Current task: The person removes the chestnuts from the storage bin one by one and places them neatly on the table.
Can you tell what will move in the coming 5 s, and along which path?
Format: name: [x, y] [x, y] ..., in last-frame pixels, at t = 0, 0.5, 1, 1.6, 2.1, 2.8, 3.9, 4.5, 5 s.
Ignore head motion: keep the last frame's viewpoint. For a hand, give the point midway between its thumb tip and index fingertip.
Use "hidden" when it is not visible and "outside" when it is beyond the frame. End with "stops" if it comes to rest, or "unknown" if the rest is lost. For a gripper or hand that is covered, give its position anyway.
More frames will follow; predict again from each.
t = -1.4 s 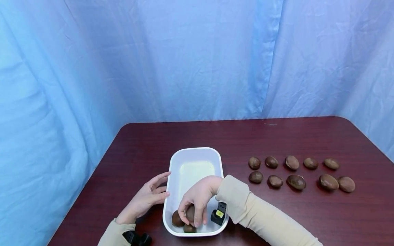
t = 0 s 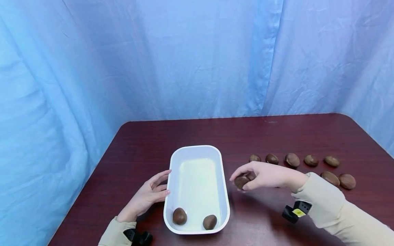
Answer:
brown chestnut: [243, 182] [257, 191] [261, 193] [264, 199] [263, 203] stops
brown chestnut: [210, 222] [210, 222] [210, 222] [210, 222] [210, 222] [210, 222] [210, 222] [201, 227] [200, 225]
right hand: [239, 184] [255, 187] [259, 191] [262, 200] [261, 209] [248, 194] [198, 218] [204, 230] [204, 232]

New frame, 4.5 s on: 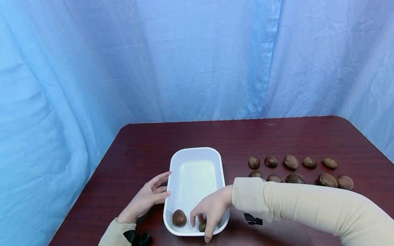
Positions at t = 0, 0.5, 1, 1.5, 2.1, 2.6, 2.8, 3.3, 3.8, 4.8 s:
brown chestnut: [203, 225] [202, 223] [207, 213] [230, 187] [266, 180] [283, 198] [283, 200] [281, 203] [282, 205] [284, 205]
right hand: [205, 231] [205, 233] [208, 219] [226, 191] [263, 179] [281, 196] [279, 200] [279, 203] [279, 204] [266, 193]

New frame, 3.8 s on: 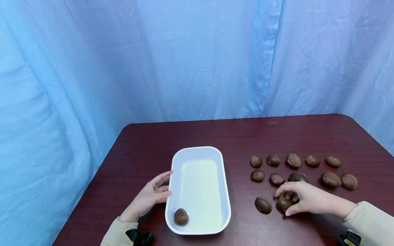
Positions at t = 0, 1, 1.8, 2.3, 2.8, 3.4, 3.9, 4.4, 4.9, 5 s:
brown chestnut: [181, 217] [181, 217] [181, 217] [181, 217] [181, 217] [181, 217] [181, 225] [183, 222] [199, 196] [203, 191]
right hand: [281, 203] [268, 192] [219, 195] [195, 196] [177, 213] [179, 225] [181, 228] [182, 229] [196, 198] [200, 191]

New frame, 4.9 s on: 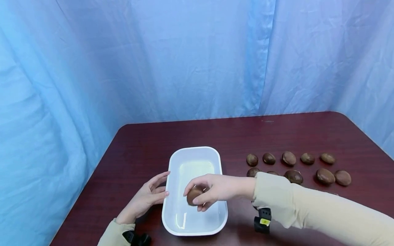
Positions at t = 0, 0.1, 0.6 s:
right hand: [193, 198] [197, 191] unknown

